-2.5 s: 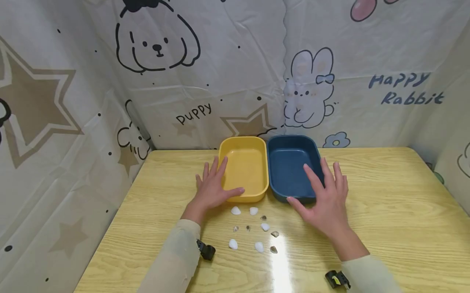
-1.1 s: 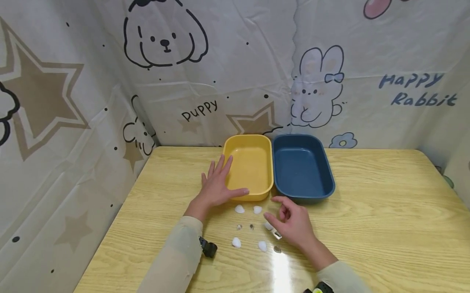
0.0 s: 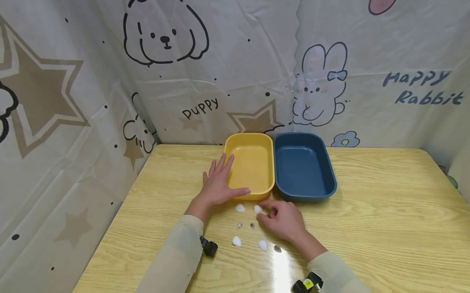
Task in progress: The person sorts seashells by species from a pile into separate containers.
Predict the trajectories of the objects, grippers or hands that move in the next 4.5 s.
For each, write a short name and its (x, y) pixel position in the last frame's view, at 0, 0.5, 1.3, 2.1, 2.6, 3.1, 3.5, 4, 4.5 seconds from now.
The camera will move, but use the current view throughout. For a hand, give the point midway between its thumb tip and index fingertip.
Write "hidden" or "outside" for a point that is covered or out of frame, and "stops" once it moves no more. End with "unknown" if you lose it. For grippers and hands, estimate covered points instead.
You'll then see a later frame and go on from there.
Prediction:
white ribbed seashell: (258, 209) (256, 214) (258, 214) (256, 218) (259, 218) (259, 216) (257, 211) (260, 190) (262, 175)
right hand: (257, 208) (257, 213) (256, 213) (256, 216) (258, 216) (258, 214) (256, 210) (260, 191) (262, 175)

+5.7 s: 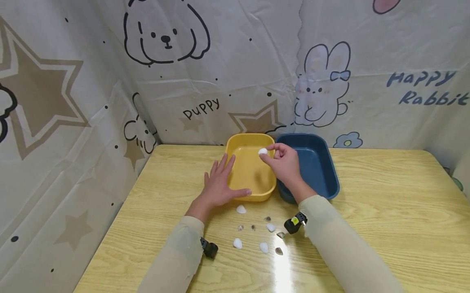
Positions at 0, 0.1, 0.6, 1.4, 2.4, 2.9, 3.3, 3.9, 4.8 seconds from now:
right hand: (263, 152) (263, 151) (263, 152) (264, 149) (268, 153) (269, 172) (268, 185) (270, 213) (270, 227)

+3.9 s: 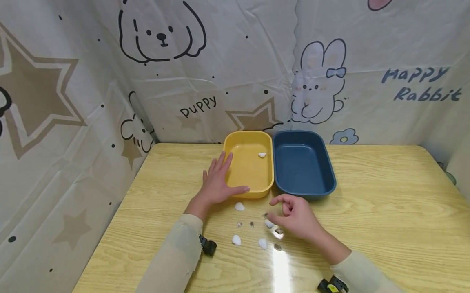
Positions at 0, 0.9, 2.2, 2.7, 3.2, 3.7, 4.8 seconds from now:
white ribbed seashell: (269, 224) (269, 223) (268, 219) (267, 202) (263, 183) (255, 162) (255, 141)
right hand: (268, 209) (268, 224) (268, 220) (267, 204) (262, 185) (255, 164) (255, 143)

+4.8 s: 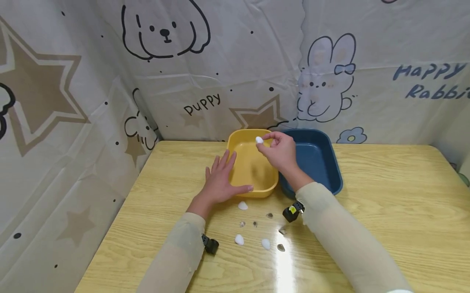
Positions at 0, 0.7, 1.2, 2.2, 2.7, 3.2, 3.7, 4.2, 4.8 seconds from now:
white ribbed seashell: (259, 140) (258, 142) (267, 163) stops
right hand: (259, 142) (257, 143) (257, 144) (260, 152) (264, 177) (259, 199) (251, 205) (245, 209) (245, 211)

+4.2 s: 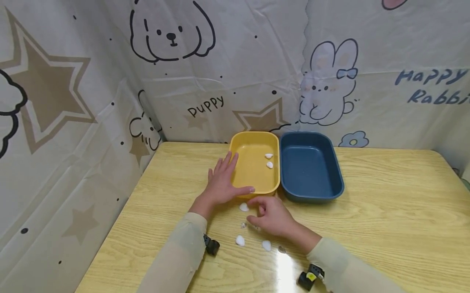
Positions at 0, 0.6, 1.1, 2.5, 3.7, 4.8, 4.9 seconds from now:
white ribbed seashell: (244, 208) (244, 208) (244, 210) (249, 215) (256, 214) (255, 176) (255, 172)
right hand: (247, 210) (246, 212) (246, 209) (248, 213) (255, 213) (255, 177) (255, 173)

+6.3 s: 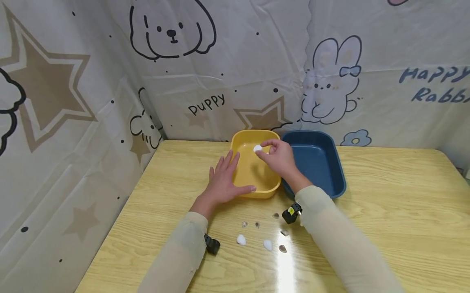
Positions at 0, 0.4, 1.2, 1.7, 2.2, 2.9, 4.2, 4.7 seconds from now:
white ribbed seashell: (258, 149) (258, 148) (256, 167) stops
right hand: (258, 149) (257, 148) (260, 147) (260, 160) (263, 184) (265, 223) (265, 244) (269, 244)

